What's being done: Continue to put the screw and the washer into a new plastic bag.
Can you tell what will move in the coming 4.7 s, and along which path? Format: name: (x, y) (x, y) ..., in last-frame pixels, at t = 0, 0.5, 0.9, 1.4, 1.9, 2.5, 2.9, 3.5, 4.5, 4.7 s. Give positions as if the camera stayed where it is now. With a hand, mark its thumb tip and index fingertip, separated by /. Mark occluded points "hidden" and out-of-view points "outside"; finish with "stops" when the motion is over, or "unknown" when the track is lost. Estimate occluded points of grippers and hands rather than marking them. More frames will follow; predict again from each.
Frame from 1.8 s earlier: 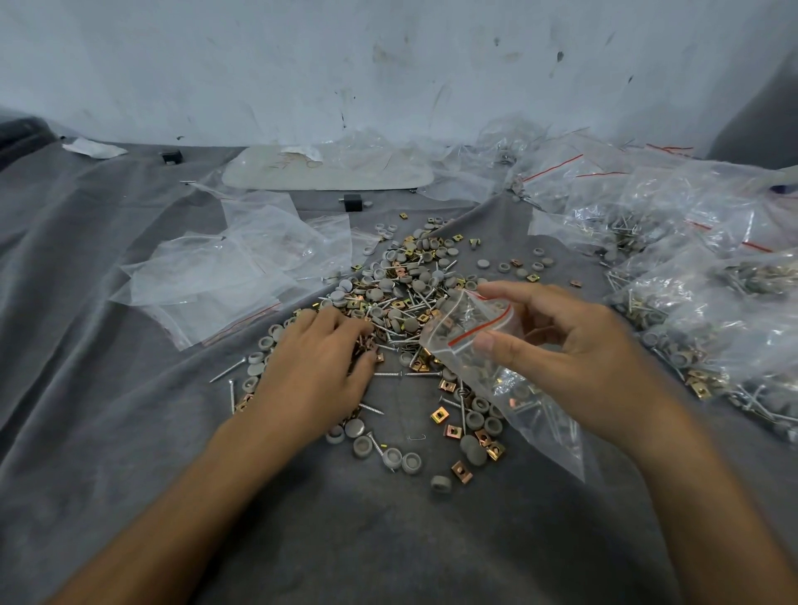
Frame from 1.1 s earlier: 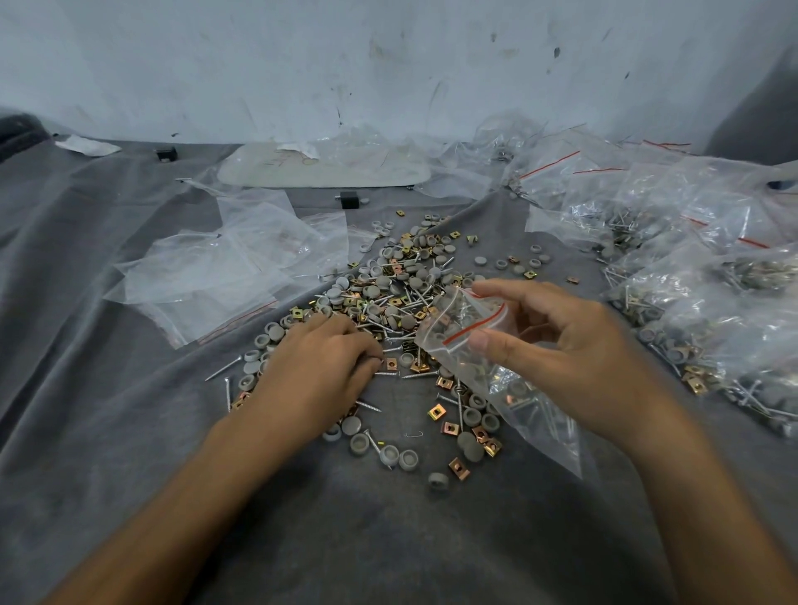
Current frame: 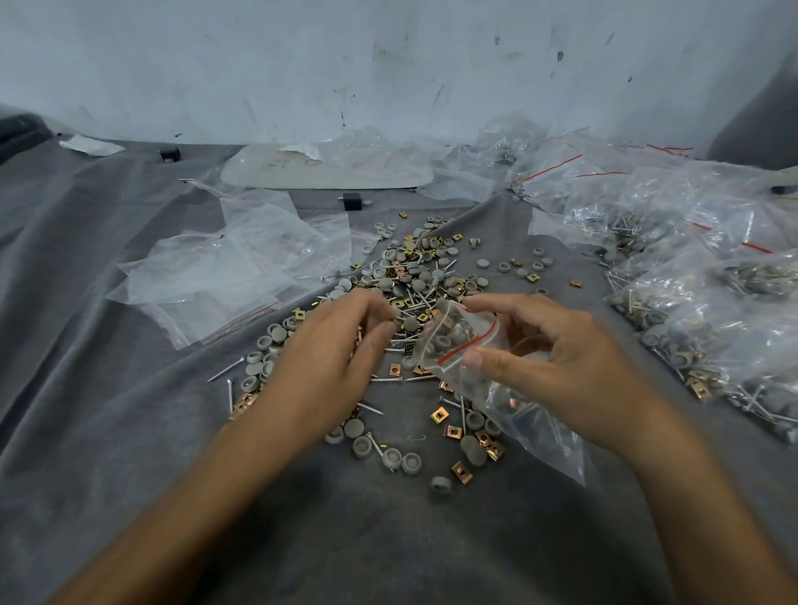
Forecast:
clear zip bag with red strip, holding hardware: (501, 388) (501, 390) (504, 390) (502, 392) (519, 368) (520, 368) (516, 372) (513, 377) (500, 391) (503, 383)
left hand: (391, 325)/(394, 325) (394, 353)/(398, 349) (392, 358)/(393, 358) (413, 334)/(433, 318) (445, 391)/(461, 358) (390, 362)/(387, 354) (435, 362)/(426, 351) (394, 334)/(396, 338) (415, 336)/(417, 318) (363, 321)/(363, 320)
right hand: (472, 361)/(463, 301) (474, 364)/(462, 301) (479, 360)/(465, 301) (467, 363)/(458, 307) (500, 327)/(492, 274) (510, 329)/(499, 275) (496, 335)/(486, 283) (494, 341)/(483, 289) (456, 361)/(454, 305) (480, 352)/(469, 299)

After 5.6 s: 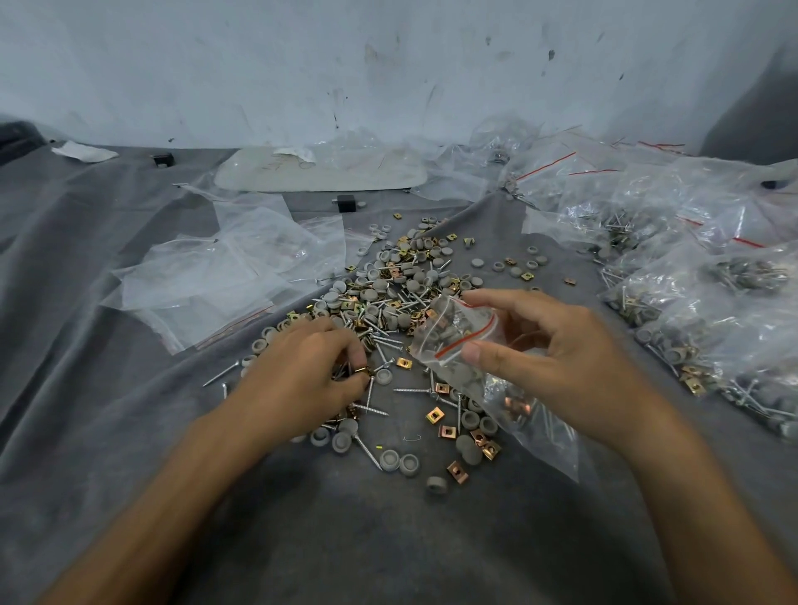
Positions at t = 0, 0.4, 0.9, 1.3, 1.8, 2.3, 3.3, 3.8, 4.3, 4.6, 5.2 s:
clear zip bag with red strip, holding hardware: (496, 383) (494, 388) (493, 392) (494, 391) (507, 373) (513, 350) (538, 325) (530, 334) (523, 334) (508, 344) (503, 362)
square brass washer: (360, 371) (363, 326) (414, 344) (413, 334) hidden hidden hidden hidden hidden hidden hidden
left hand: (369, 374)/(365, 368) (374, 335)/(370, 332) (411, 355)/(420, 336) (412, 345)/(420, 318) (360, 326)/(370, 323) (395, 376)/(386, 362) (422, 338)/(427, 311) (443, 345)/(442, 324) (436, 342)/(443, 331) (419, 335)/(426, 324) (465, 309)/(463, 298)
right hand: (471, 352)/(463, 297) (455, 358)/(452, 301) (450, 365)/(446, 306) (449, 364)/(444, 306) (490, 332)/(477, 288) (537, 302)/(516, 261) (581, 274)/(566, 238) (571, 279)/(549, 241) (556, 284)/(535, 247) (529, 302)/(511, 255) (480, 326)/(471, 279)

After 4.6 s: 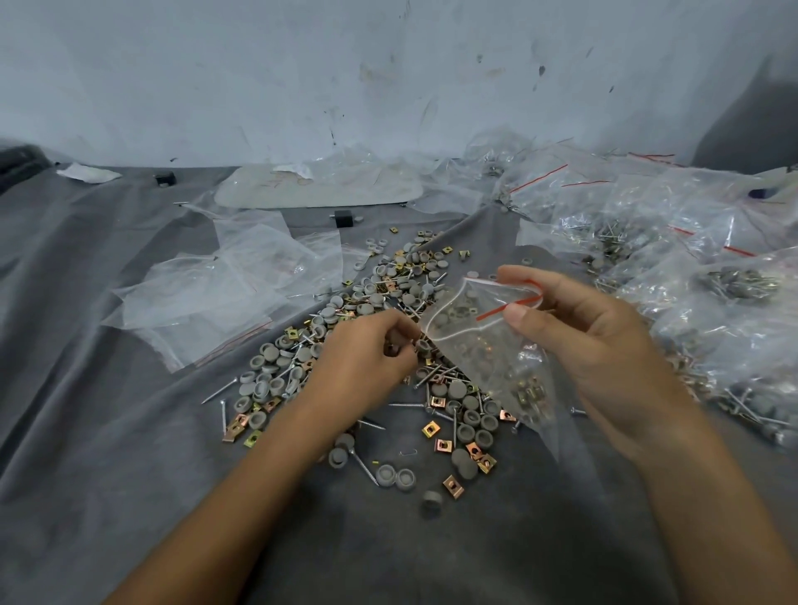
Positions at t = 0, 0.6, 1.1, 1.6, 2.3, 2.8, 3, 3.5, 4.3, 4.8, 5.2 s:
clear zip bag with red strip, holding hardware: (497, 359) (494, 377) (525, 337) (523, 341) (516, 343) (514, 345) (512, 347) (494, 367) stops
left hand: (414, 349)/(421, 338) (456, 324)/(453, 313) (414, 313)/(426, 298) (450, 358)/(450, 341) (458, 358)/(448, 352) (442, 351)/(433, 350) (416, 322)/(412, 329) (435, 301)/(439, 302) (447, 303)/(435, 280) (414, 288)/(414, 285) (426, 364)/(421, 353)
right hand: (516, 317)/(499, 271) (471, 341)/(460, 296) (546, 287)/(547, 249) (543, 288)/(540, 251) (538, 297)/(528, 257) (535, 300)/(523, 260) (524, 301)/(516, 262) (471, 328)/(466, 286) (473, 326)/(471, 283) (478, 323)/(475, 280) (481, 322)/(481, 278)

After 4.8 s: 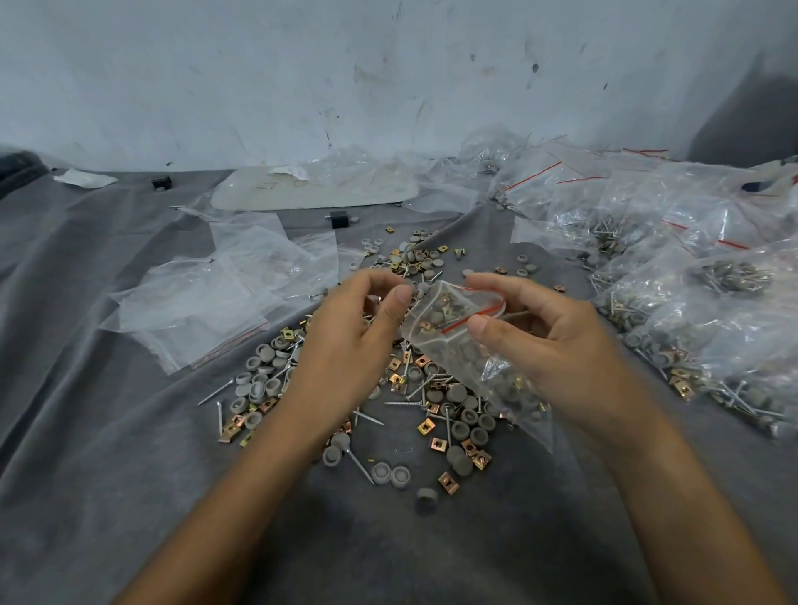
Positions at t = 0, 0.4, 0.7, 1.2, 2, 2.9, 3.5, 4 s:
clear zip bag with red strip, holding hardware: (486, 362) (489, 360) (487, 362) (487, 362) (467, 350) (374, 405) (323, 408) (316, 407)
left hand: (406, 287)/(407, 283) (421, 362)/(416, 352) (426, 366)/(422, 352) (415, 292)/(407, 295) (431, 328)/(423, 319) (358, 364)/(369, 353) (352, 358)/(360, 339) (338, 358)/(344, 343)
right hand: (470, 319)/(466, 277) (473, 319)/(471, 275) (471, 318)/(468, 275) (469, 322)/(464, 277) (475, 294)/(487, 243) (362, 362)/(378, 275) (367, 355)/(371, 357) (369, 367)/(371, 356)

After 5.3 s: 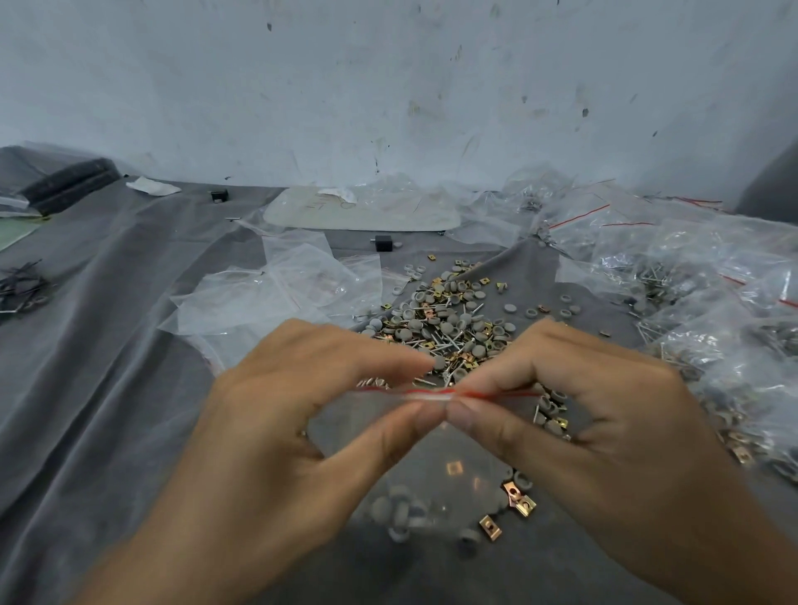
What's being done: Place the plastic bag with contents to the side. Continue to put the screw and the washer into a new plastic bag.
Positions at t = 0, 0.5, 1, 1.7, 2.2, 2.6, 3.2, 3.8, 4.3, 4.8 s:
clear zip bag with red strip, holding hardware: (426, 459) (444, 452) hidden hidden outside (769, 366) stops
empty clear zip bag: hidden hidden hidden hidden hidden hidden (267, 316) (433, 365) (418, 385) (393, 374)
left hand: (439, 406)/(437, 378) (386, 376)/(379, 368) unknown
right hand: (432, 423)/(446, 413) (537, 378)/(540, 382) unknown

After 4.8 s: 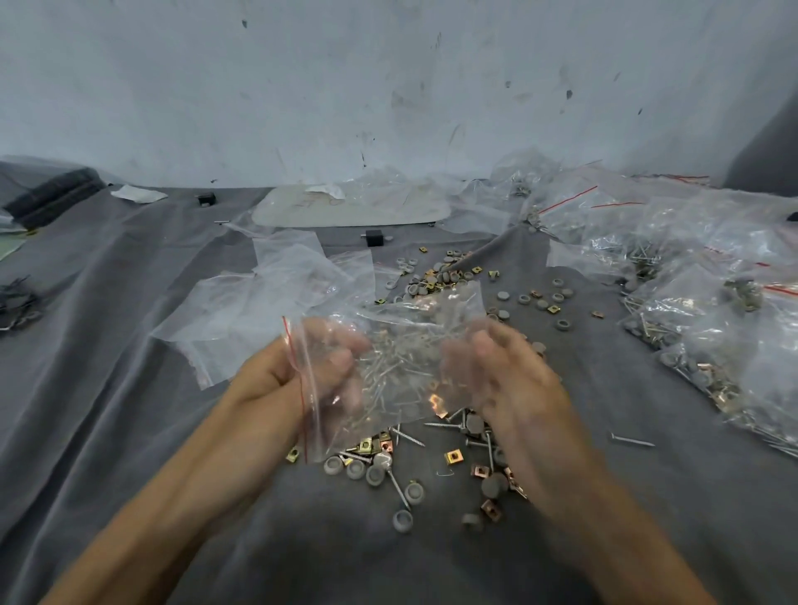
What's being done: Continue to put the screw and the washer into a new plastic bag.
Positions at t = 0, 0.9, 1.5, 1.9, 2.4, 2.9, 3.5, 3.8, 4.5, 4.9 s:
empty clear zip bag: (387, 368) (443, 443) (477, 452) (478, 460) (479, 462) (455, 415) (459, 414) (555, 353) (499, 405) (492, 406)
left hand: (350, 354)/(365, 356) (400, 452)/(449, 379) (412, 453)/(431, 458) (412, 442)/(420, 445) (414, 436)/(414, 447) (484, 519)/(444, 376) (484, 502)/(477, 438) (403, 414)/(394, 377) (390, 378)/(371, 358) (373, 353)/(366, 357)
right hand: (463, 338)/(457, 322) (411, 557)/(380, 354) (414, 488)/(417, 356) (435, 458)/(432, 365) (435, 456)/(432, 385) (463, 370)/(438, 349) (494, 352)/(455, 351) (597, 305)/(558, 288) (472, 410)/(470, 383) (469, 403)/(466, 380)

